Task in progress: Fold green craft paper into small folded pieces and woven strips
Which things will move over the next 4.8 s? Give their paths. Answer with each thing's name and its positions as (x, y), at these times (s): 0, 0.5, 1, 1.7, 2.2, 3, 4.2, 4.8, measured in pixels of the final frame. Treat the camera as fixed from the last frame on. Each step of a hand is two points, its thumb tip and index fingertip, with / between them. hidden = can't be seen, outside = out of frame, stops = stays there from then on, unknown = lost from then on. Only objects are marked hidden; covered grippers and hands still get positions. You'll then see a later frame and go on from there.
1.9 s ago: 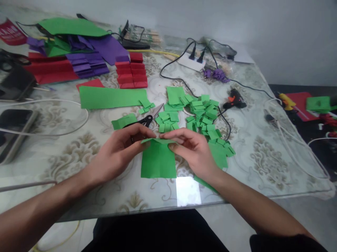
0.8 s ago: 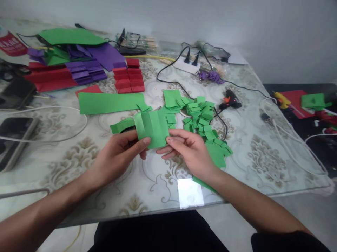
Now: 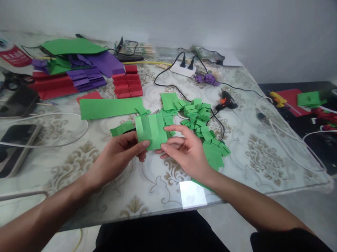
creased green paper square: (151, 132) (148, 145) (149, 148) (149, 148) (150, 149) (149, 147) (150, 153) (149, 144)
left hand: (151, 142)/(145, 154) (148, 144)/(142, 125) (150, 145)/(147, 135) (143, 144)/(148, 146) (148, 148)/(146, 146) (146, 143)/(142, 145) (150, 145)/(147, 138) (142, 138)/(141, 133)
right hand: (161, 145)/(166, 132) (162, 144)/(161, 136) (162, 142)/(162, 139) (166, 146)/(161, 148) (165, 149)/(163, 147) (160, 147)/(162, 135) (156, 148)/(159, 147) (158, 142)/(163, 143)

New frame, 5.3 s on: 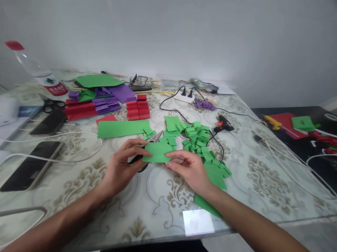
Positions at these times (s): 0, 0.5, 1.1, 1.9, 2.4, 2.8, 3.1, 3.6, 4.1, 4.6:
creased green paper square: (157, 152) (157, 153) (156, 153) (153, 161) (156, 168) (155, 172) (155, 175) (155, 175) (155, 170) (154, 171)
left hand: (146, 156)/(149, 156) (156, 166)/(154, 162) (153, 161)/(146, 162) (155, 164)/(156, 154) (154, 165)/(157, 163) (155, 166)/(155, 168) (155, 166)/(156, 170) (155, 165)/(154, 170) (154, 168)/(155, 166) (155, 171)/(158, 171)
right hand: (165, 163)/(165, 156) (164, 164)/(165, 162) (165, 163)/(169, 162) (166, 161)/(165, 159) (164, 164)/(163, 162) (162, 165)/(161, 165) (161, 165)/(161, 166) (160, 166)/(162, 167) (161, 168)/(164, 165) (161, 172)/(162, 167)

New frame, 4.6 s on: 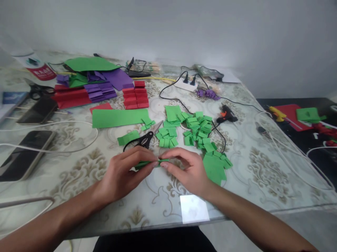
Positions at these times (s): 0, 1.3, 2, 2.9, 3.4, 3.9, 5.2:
creased green paper square: (154, 163) (157, 157) (154, 151) (154, 151) (154, 152) (154, 154) (157, 151)
left hand: (155, 163)/(157, 163) (149, 148)/(150, 148) (153, 155)/(153, 147) (154, 161)/(153, 145) (156, 161)/(155, 147) (157, 163)/(156, 152) (150, 150)/(139, 152)
right hand: (161, 164)/(162, 159) (170, 150)/(167, 150) (165, 158)/(162, 148) (167, 156)/(164, 149) (168, 156)/(164, 152) (162, 162)/(163, 158) (165, 154)/(171, 154)

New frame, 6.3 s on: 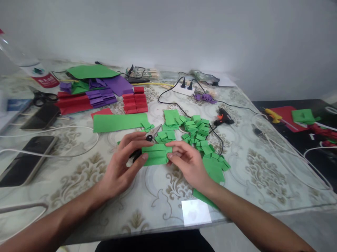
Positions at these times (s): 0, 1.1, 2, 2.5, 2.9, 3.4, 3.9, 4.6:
creased green paper square: (156, 155) (156, 159) (156, 164) (155, 168) (159, 161) (158, 163) (159, 161) (158, 164)
left hand: (145, 154)/(153, 147) (151, 155)/(153, 151) (152, 161)/(155, 157) (153, 162)/(155, 163) (151, 157)/(152, 160) (152, 157)/(154, 160) (152, 158)/(154, 157) (152, 158)/(154, 163)
right hand: (167, 154)/(166, 147) (164, 156)/(164, 154) (162, 160)/(163, 154) (159, 162)/(159, 160) (165, 153)/(164, 155) (160, 156)/(161, 157) (161, 153)/(163, 156) (160, 158)/(160, 159)

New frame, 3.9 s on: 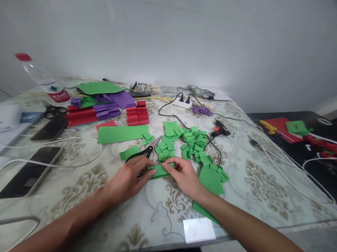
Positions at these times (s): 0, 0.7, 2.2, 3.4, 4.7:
creased green paper square: (159, 172) (158, 175) (158, 161) (158, 160) (158, 169)
left hand: (153, 168)/(155, 168) (153, 169)/(154, 173) (153, 170)/(150, 169) (156, 171)/(151, 161) (150, 175)/(152, 179)
right hand: (161, 164)/(163, 167) (160, 169)/(160, 170) (159, 174)/(165, 163) (159, 173)/(166, 159) (159, 174)/(164, 173)

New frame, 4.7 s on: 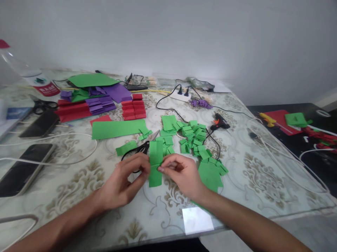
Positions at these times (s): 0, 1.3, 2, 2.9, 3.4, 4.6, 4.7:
left hand: (147, 171)/(150, 175) (152, 163)/(149, 172) (153, 164)/(150, 169) (153, 166)/(148, 169) (155, 167)/(152, 166) stops
right hand: (157, 169)/(162, 168) (156, 169)/(161, 167) (156, 167)/(164, 166) (156, 167)/(167, 171) (156, 169)/(163, 163) (156, 165)/(167, 174) (157, 165)/(168, 175)

